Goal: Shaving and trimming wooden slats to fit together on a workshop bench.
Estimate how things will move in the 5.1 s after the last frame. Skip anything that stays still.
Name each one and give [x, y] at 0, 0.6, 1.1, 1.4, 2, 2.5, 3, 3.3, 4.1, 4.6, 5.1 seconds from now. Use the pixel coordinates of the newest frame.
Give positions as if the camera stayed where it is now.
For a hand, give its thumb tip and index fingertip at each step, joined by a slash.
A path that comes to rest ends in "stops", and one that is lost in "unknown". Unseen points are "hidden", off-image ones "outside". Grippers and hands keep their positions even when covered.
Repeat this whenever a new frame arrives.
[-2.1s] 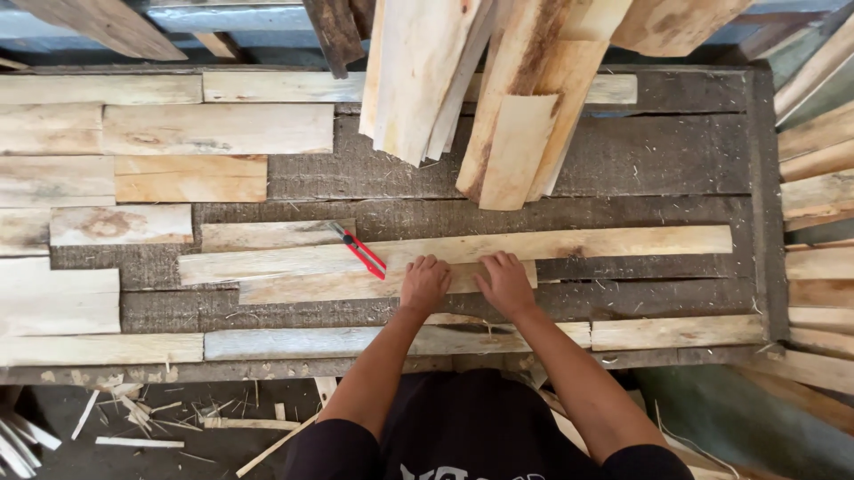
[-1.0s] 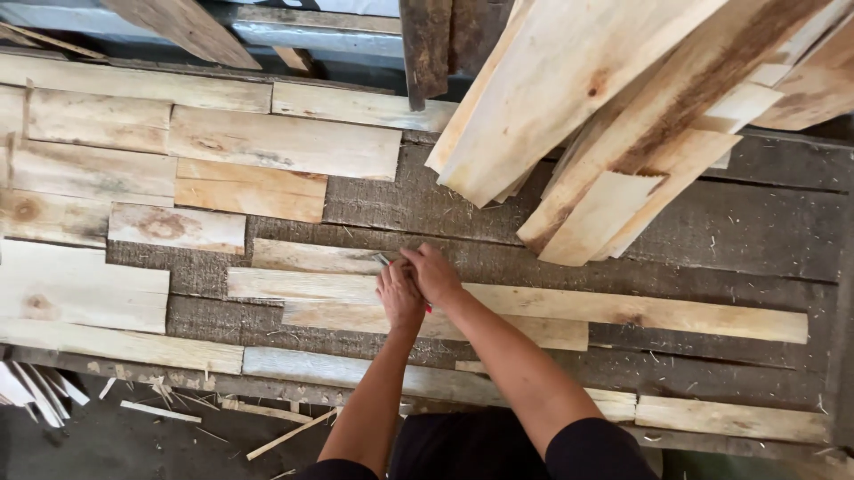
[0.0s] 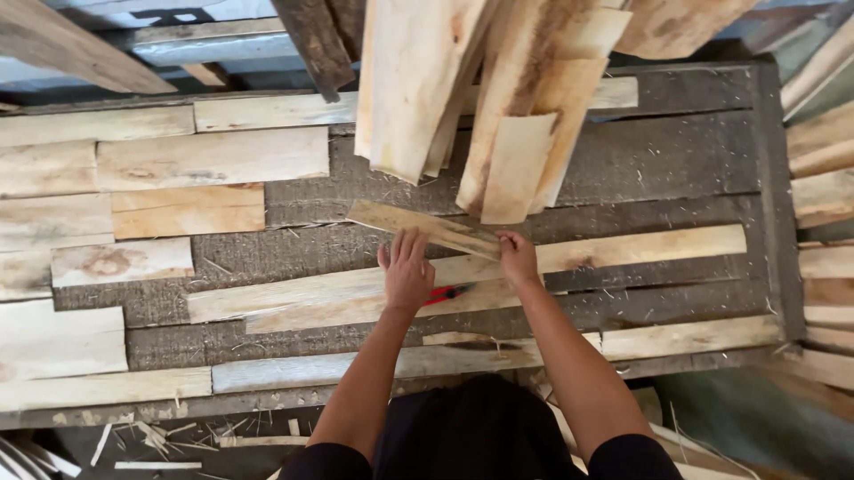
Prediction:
red utility knife: [444, 293] [444, 293] [435, 303] [465, 307] [553, 292] [594, 268] [661, 236] [671, 209] [671, 139] [667, 138] [676, 131]
short wooden slat with dark streaks: [426, 231] [425, 273] [417, 276] [435, 277] [496, 267] [552, 246] [643, 210] [664, 177] [658, 95] [660, 90] [671, 82]
left hand: [425, 264]/[424, 235] [441, 285]/[422, 253] [437, 284]/[416, 257] [451, 291]/[440, 257] [507, 284]/[511, 249] [566, 264]/[570, 225] [649, 229]/[645, 187] [623, 190]/[612, 164] [595, 114]/[581, 96] [599, 106]/[587, 86] [609, 102]/[600, 80]
right hand: [503, 236]/[498, 234] [513, 272]/[512, 273] [447, 315]/[442, 299] [486, 304]/[483, 299] [548, 298]/[554, 292] [596, 254]/[593, 261] [669, 216]/[664, 222] [683, 186]/[679, 194] [685, 113]/[685, 108] [684, 113]/[685, 107] [693, 105]/[697, 98]

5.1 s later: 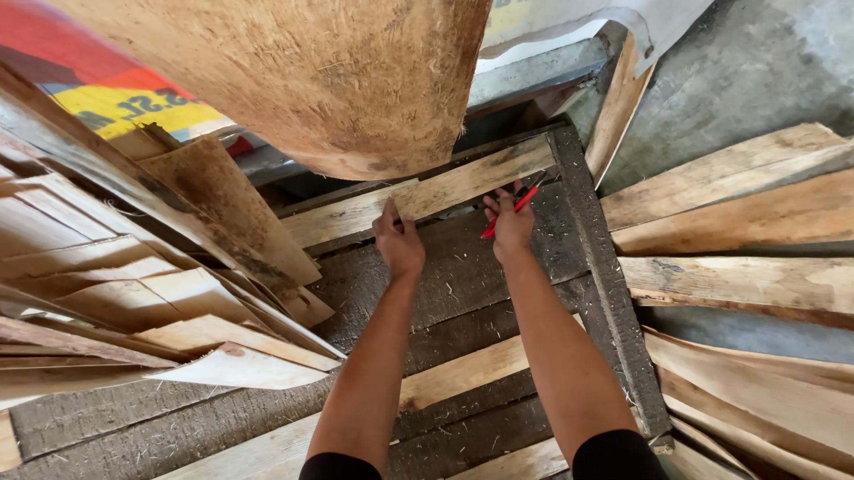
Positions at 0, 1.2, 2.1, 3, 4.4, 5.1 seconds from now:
red utility knife: [515, 208] [514, 207] [513, 209] [512, 209] [481, 206] [440, 221]
left hand: [407, 218]/[388, 199] [405, 213]/[390, 192] [403, 213]/[395, 194] [408, 217]/[400, 196] [411, 222]/[414, 194] [413, 226]/[416, 196]
right hand: [507, 194]/[516, 180] [506, 193]/[515, 180] [503, 196]/[514, 180] [501, 196]/[512, 181] [474, 209]/[484, 197] [444, 240]/[446, 213]

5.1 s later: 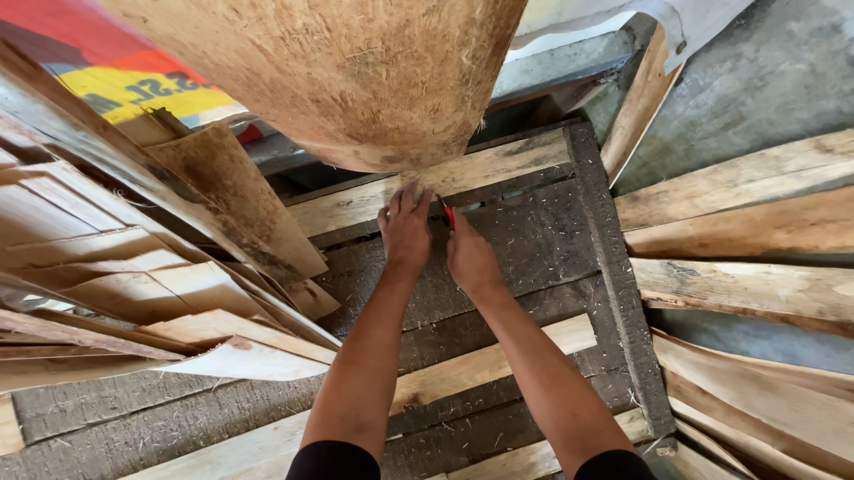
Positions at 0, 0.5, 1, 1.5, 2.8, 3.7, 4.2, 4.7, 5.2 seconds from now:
red utility knife: [450, 216] [446, 211] [470, 233] [479, 237] [454, 388] [372, 444] outside outside outside
short wooden slat with dark streaks: [484, 165] [486, 166] [487, 168] [488, 175] [462, 346] [384, 399] [309, 437] [305, 437] [312, 436]
left hand: [421, 219]/[425, 188] [425, 218]/[427, 188] [421, 209]/[419, 186] [423, 215]/[415, 175] [406, 378]/[399, 346] [334, 441]/[320, 408] [258, 473]/[246, 441] [257, 468]/[251, 440] [254, 461]/[261, 439]
right hand: [453, 236]/[457, 208] [447, 241]/[455, 205] [470, 249]/[474, 221] [475, 246]/[479, 225] [454, 402]/[455, 375] [376, 460]/[370, 429] outside/[270, 475] outside/[275, 475] outside/[271, 474]

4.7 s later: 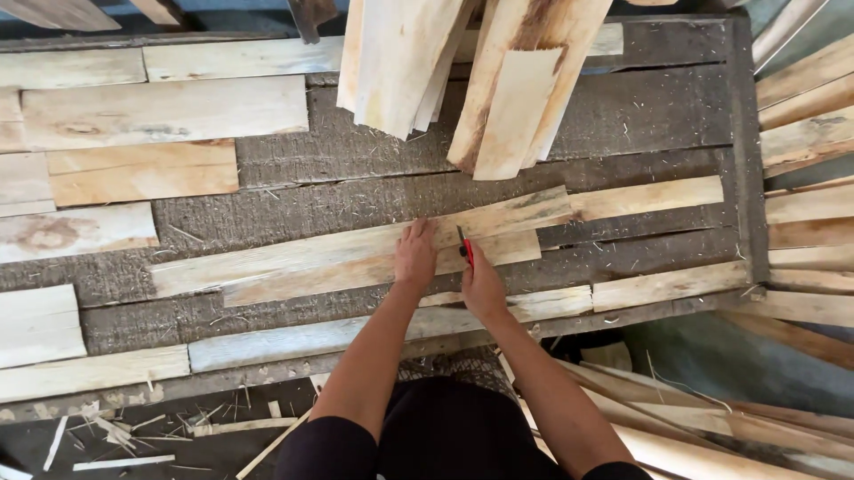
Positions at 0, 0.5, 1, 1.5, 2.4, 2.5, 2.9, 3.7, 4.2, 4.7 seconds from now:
red utility knife: [467, 249] [463, 247] [459, 210] [472, 192] [400, 216] [390, 218] [367, 214] [347, 199] stops
short wooden slat with dark streaks: [488, 220] [491, 222] [499, 225] [461, 251] [301, 224] [298, 221] [296, 216] [293, 213] stops
left hand: [432, 248]/[433, 220] [429, 242]/[437, 224] [437, 251]/[429, 226] [462, 242]/[440, 226] [331, 229]/[322, 192] [331, 227]/[324, 192] [340, 220]/[337, 200] [333, 214]/[340, 197] stops
right hand: [469, 267]/[470, 239] [467, 265]/[469, 236] [468, 230]/[469, 213] [462, 213]/[466, 219] [392, 224]/[394, 232] [386, 230]/[388, 231] [367, 231]/[372, 199] [355, 222]/[352, 184] [354, 225]/[349, 185] [354, 230]/[349, 187]

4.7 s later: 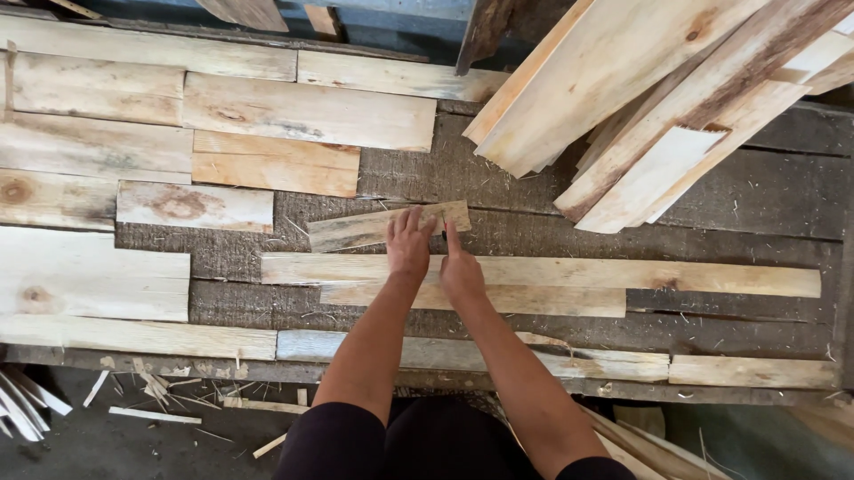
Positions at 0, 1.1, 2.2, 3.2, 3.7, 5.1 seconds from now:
red utility knife: [446, 232] [455, 235] [447, 224] [451, 241] [448, 228] [457, 251]
right hand: [449, 260]/[453, 218] [458, 265]/[463, 229] [446, 249]/[453, 211] [453, 267]/[458, 231] [448, 252]/[454, 214] [459, 278]/[464, 244]

